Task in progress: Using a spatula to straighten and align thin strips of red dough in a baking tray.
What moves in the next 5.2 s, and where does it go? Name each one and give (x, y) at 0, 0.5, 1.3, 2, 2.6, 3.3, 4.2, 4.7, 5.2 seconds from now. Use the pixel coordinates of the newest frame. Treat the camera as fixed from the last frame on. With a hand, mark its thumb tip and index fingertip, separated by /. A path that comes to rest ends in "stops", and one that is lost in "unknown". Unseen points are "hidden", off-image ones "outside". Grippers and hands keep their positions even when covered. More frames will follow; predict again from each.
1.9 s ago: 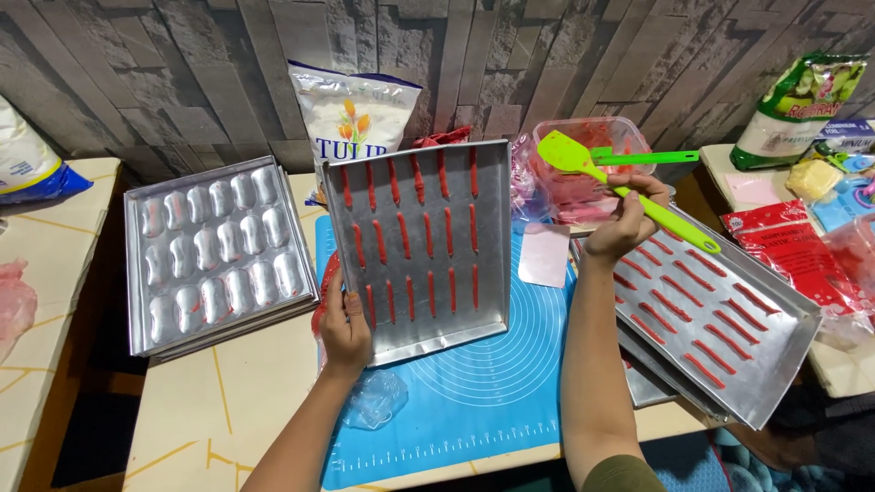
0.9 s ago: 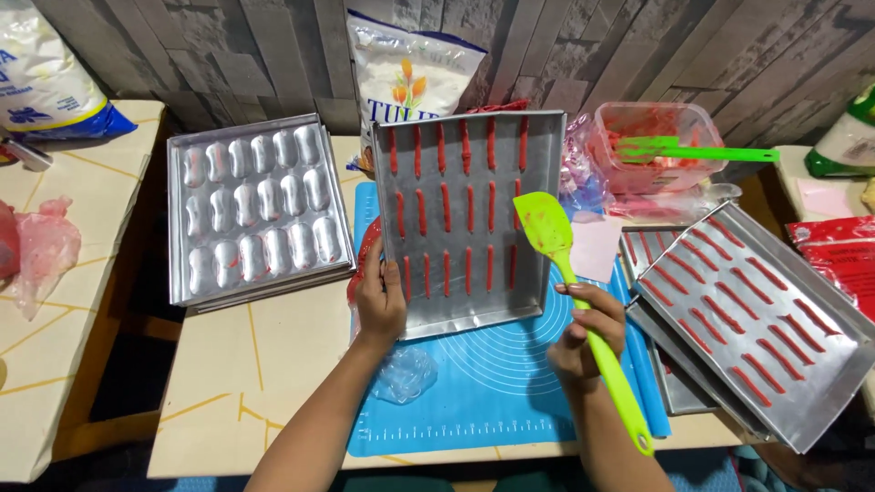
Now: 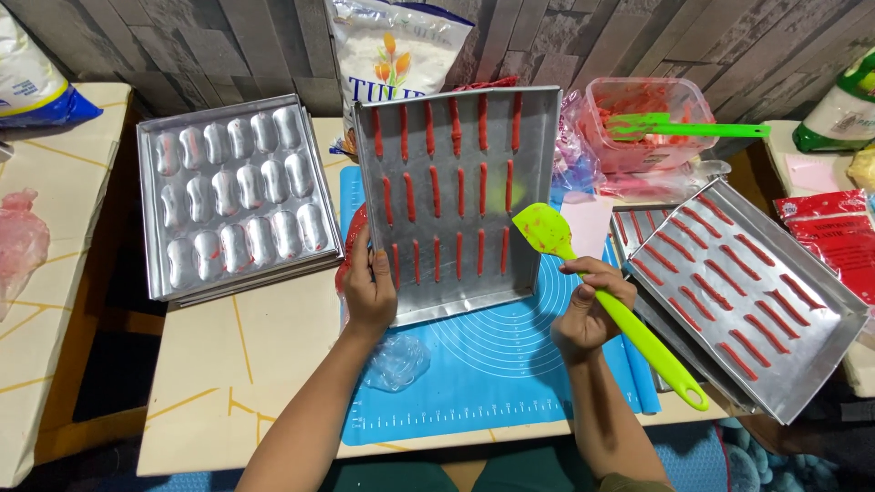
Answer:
lime green silicone spatula: (606, 301) (600, 298) (604, 297) (602, 295) (600, 293) (682, 268) (657, 243) (623, 304) (592, 308)
right hand: (591, 287)/(585, 282) (584, 285)/(580, 283) (590, 288)/(585, 281) (589, 286)/(584, 278) (587, 286)/(582, 276) (674, 265)/(675, 254) (652, 233)/(647, 219) (612, 304)/(603, 281) (569, 298)/(566, 286)

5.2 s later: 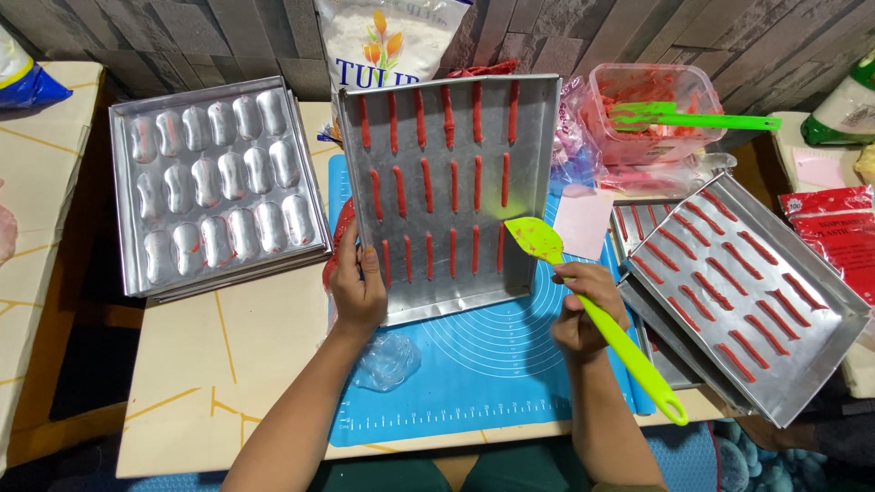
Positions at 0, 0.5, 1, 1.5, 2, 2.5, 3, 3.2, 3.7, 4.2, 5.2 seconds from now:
lime green silicone spatula: (592, 312) (601, 320) (671, 242) (652, 234) (616, 220) (673, 254) (670, 237) (649, 232) (678, 275) (629, 313) (628, 311)
right hand: (568, 301)/(565, 287) (579, 312)/(574, 294) (665, 243)/(662, 230) (647, 215)/(642, 215) (601, 211)/(597, 207) (670, 239)/(660, 230) (659, 236)/(660, 210) (638, 223)/(639, 207) (666, 246)/(671, 235) (607, 293)/(598, 289) (600, 297)/(597, 290)

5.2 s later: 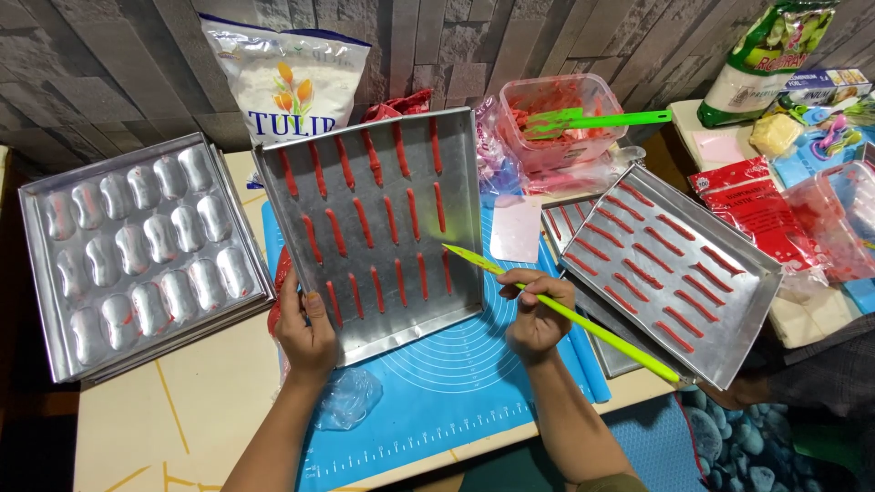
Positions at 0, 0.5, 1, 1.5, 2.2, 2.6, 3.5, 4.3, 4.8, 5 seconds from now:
lime green silicone spatula: (555, 307) (548, 296) (555, 299) (559, 307) (603, 261) (564, 199) (554, 210) (569, 218) (595, 215) (599, 210)
right hand: (527, 299)/(526, 292) (526, 291)/(522, 283) (535, 295)/(528, 284) (539, 303)/(532, 290) (615, 265)/(599, 247) (558, 190)/(553, 177) (541, 204)/(537, 194) (557, 206)/(551, 200) (585, 206)/(578, 194) (586, 203)/(583, 190)

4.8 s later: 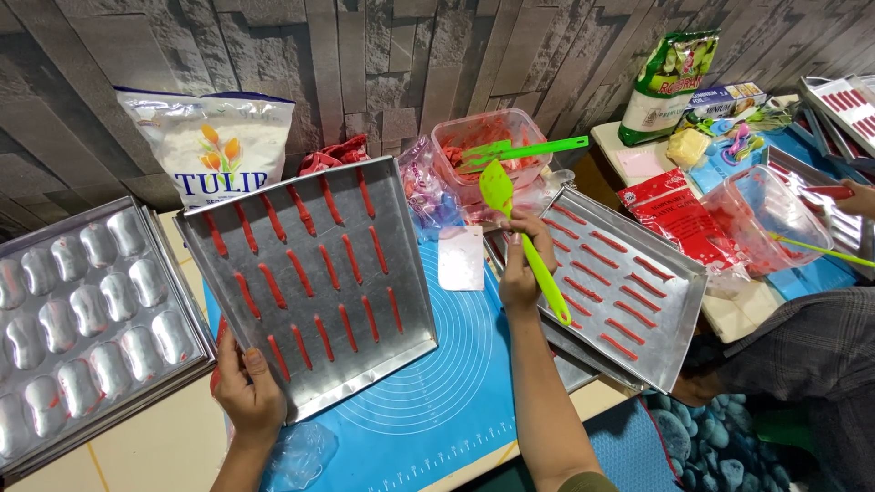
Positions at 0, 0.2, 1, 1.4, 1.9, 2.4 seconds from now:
lime green silicone spatula: (526, 242) (530, 237) (522, 236) (477, 250) (500, 247) (517, 273)
right hand: (516, 235)/(509, 224) (517, 232)/(513, 219) (510, 229)/(505, 217) (464, 245)/(459, 237) (490, 240)/(485, 233) (506, 261)/(506, 257)

